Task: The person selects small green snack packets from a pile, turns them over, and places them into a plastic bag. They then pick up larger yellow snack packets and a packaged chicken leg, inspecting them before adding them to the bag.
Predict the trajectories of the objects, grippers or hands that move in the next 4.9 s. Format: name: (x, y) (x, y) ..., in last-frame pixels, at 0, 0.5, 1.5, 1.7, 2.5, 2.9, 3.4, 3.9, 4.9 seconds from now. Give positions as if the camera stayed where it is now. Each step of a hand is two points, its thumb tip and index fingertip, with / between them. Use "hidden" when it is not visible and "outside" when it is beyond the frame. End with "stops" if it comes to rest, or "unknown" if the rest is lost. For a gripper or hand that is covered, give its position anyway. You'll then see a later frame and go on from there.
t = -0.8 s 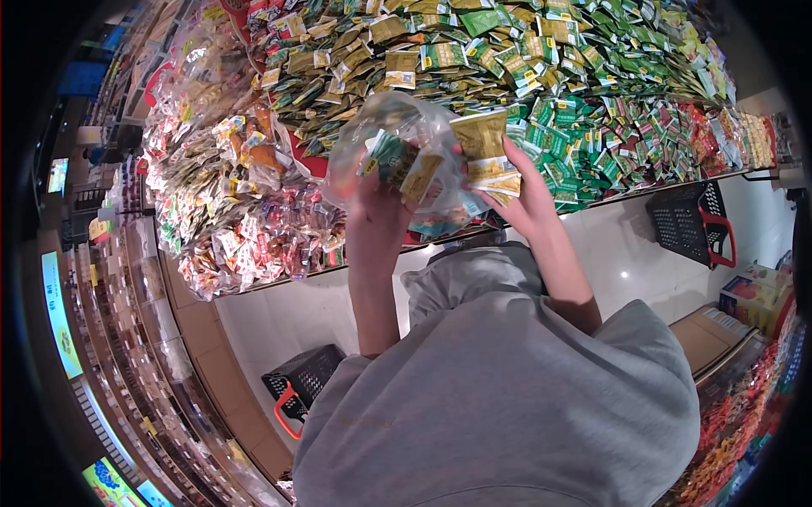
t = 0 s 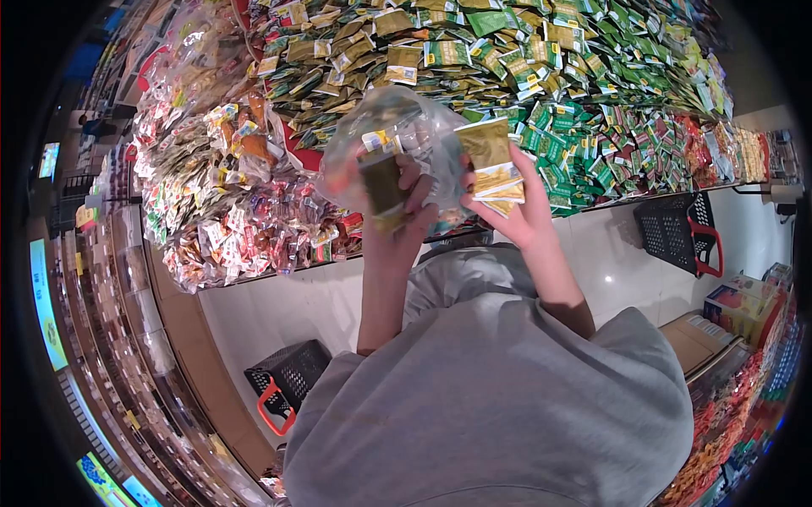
stack of olive-yellow snack packets: (491, 165) (461, 188) (408, 169) (425, 159) stops
green and gold snack packet: (383, 189) (473, 168) hidden hidden hidden hidden hidden hidden hidden
clear plastic bag: (393, 152) (393, 152) (409, 170) (412, 166) (410, 160) stops
bunch of green and yellow snack packets: hidden hidden hidden hidden (539, 66) (543, 57) (545, 46) (573, 80) (566, 37)
left hand: (389, 173)/(401, 166) (386, 180)/(369, 159) (333, 174)/(346, 160) (333, 176)/(344, 159) (452, 234)/(456, 244) (491, 233)/(489, 238) (480, 232)/(477, 238) (463, 245)/(462, 248) (452, 260)/(453, 262)
right hand: (510, 148)/(472, 140) (448, 183)/(447, 143) (428, 192)/(412, 139) (447, 187)/(435, 142) (518, 87)/(536, 58) (542, 67)/(551, 53) (546, 58)/(560, 34) (564, 91)/(580, 69) (546, 43)/(586, 40)

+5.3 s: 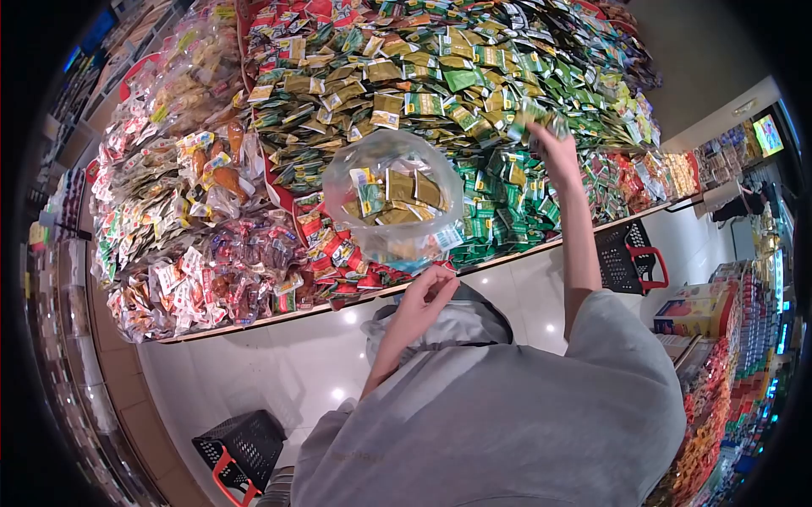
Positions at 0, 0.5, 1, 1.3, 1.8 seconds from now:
bunch of green and yellow snack packets: (533, 127) (488, 230) (464, 230) (465, 236) (450, 236)
small green and olive snack packet: (553, 127) (508, 236) (507, 239) (518, 227) (517, 233)
left hand: (453, 286)/(454, 282) (500, 252)/(482, 220) (453, 231)/(451, 209) (448, 234)/(446, 210) (431, 232)/(435, 217)
right hand: (528, 129)/(536, 122) (475, 248)/(498, 219) (482, 240)/(486, 214) (496, 225)/(495, 202) (545, 211)/(498, 205)

